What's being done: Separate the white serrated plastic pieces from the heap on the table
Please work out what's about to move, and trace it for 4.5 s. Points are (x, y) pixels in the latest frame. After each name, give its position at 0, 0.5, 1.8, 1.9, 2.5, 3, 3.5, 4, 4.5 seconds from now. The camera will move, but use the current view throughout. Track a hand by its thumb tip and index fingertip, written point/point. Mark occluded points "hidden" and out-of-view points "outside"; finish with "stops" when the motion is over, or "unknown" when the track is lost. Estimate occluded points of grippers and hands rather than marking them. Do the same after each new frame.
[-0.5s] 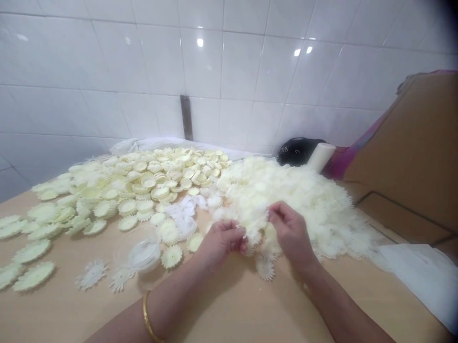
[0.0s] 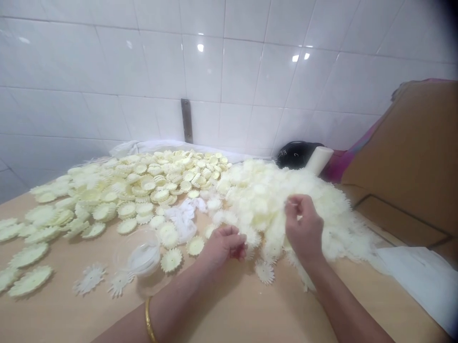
left hand: (246, 239)/(236, 240) (245, 231)/(238, 239) (249, 232)/(244, 232) (248, 228)/(246, 230) (244, 227)/(240, 234) (243, 227)/(243, 236) (244, 227)/(245, 235) (245, 231)/(237, 242) (241, 222)/(242, 235)
right hand: (289, 204)/(288, 202) (257, 221)/(257, 225) (265, 213)/(268, 223) (261, 217)/(263, 227) (253, 223)/(260, 234) (247, 237)/(244, 241) (248, 230)/(249, 237) (253, 222)/(257, 235) (247, 234)/(246, 241)

